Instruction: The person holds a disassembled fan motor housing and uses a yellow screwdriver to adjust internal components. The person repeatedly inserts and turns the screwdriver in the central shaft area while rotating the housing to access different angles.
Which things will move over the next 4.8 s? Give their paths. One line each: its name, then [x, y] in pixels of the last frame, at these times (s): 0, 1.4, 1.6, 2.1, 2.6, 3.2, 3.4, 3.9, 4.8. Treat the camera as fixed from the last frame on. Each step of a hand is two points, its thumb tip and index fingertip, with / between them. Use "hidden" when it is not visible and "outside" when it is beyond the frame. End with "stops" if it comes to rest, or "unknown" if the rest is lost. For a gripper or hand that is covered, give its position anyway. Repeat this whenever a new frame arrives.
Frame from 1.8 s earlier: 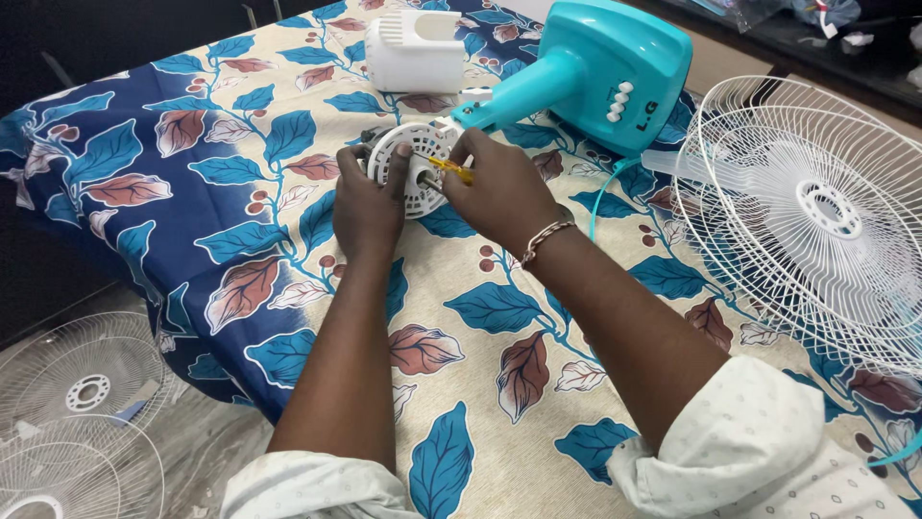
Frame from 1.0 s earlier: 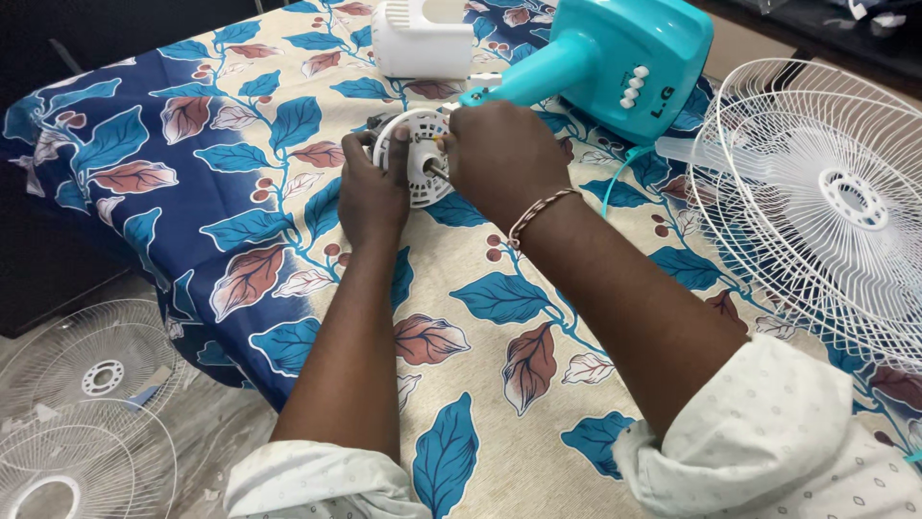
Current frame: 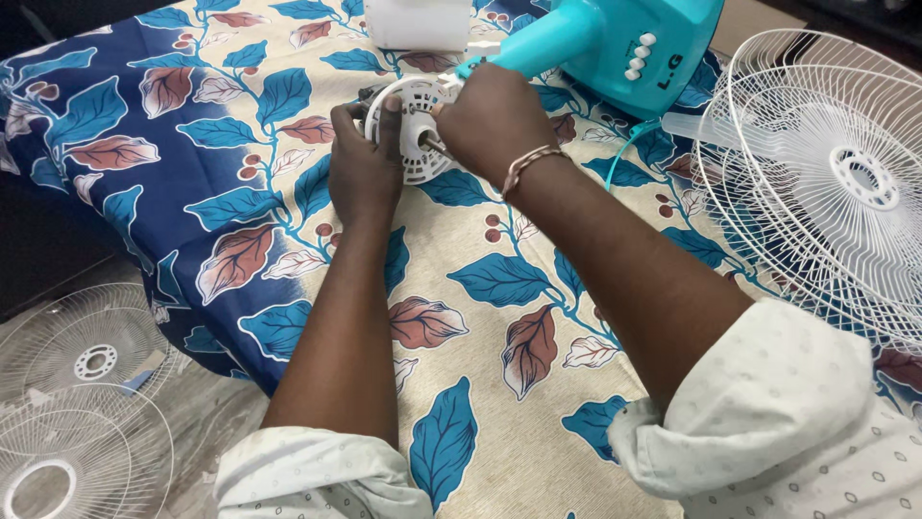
yellow screwdriver: [435, 111] [429, 113] [436, 111] [432, 118] [457, 126] [440, 120] [434, 118] [435, 120] hidden
right hand: [435, 106]/[471, 107] [436, 118]/[458, 109] [444, 113]/[451, 137] [440, 123]/[467, 136] [444, 129]/[465, 118] [446, 110]/[455, 111] [438, 124]/[455, 102] [432, 136]/[469, 104] [435, 111]/[467, 122]

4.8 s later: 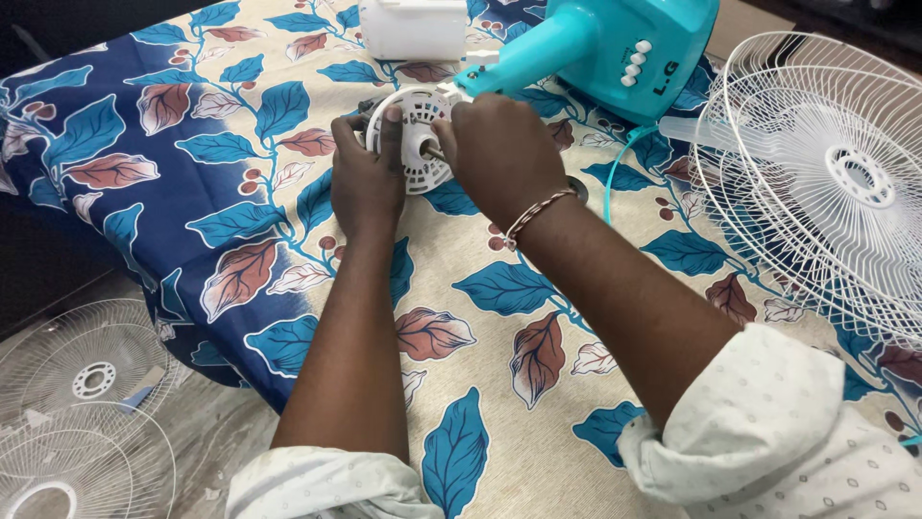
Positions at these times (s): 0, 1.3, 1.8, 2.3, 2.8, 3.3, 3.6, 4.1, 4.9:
right hand: [436, 124]/[467, 133] [442, 124]/[470, 145] [439, 125]/[464, 131] [444, 116]/[467, 132] [434, 139]/[462, 110] [424, 119]/[450, 118] [426, 137]/[463, 120] [441, 122]/[466, 141] [436, 109]/[460, 125]

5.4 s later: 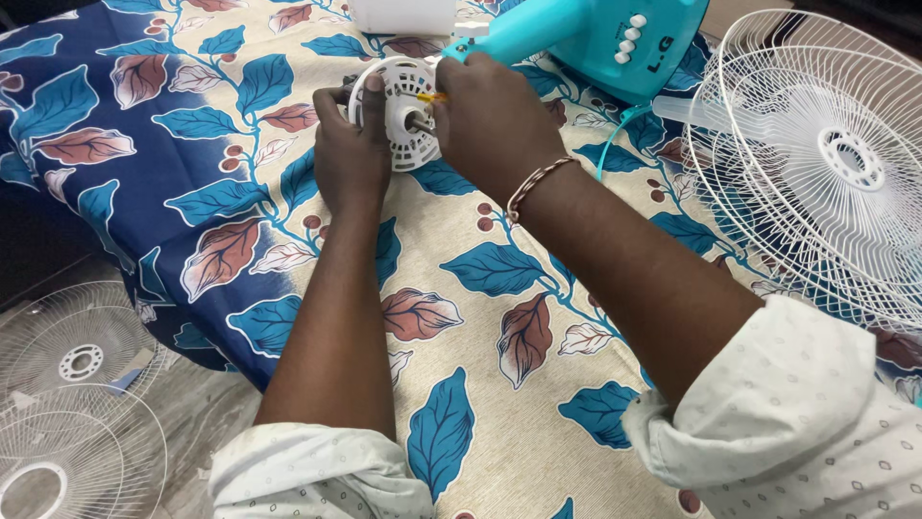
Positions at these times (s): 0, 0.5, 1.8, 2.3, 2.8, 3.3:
yellow screwdriver: [431, 98] [437, 107] [525, 218] stops
white round fan motor housing: [398, 114] [400, 117] [404, 124] [414, 111] [419, 113] [421, 116]
small metal screw: hidden hidden hidden [508, 180] [409, 138] [401, 135]
left hand: [377, 79]/[353, 104] [379, 79]/[353, 102] [365, 82]/[354, 100] [365, 83]/[364, 98] [367, 84]/[371, 94] [374, 92]/[372, 99]
right hand: [437, 106]/[448, 91] [454, 114]/[457, 134] [568, 238]/[561, 233] [517, 182]/[518, 177] [414, 142]/[412, 134] [404, 143]/[412, 131]

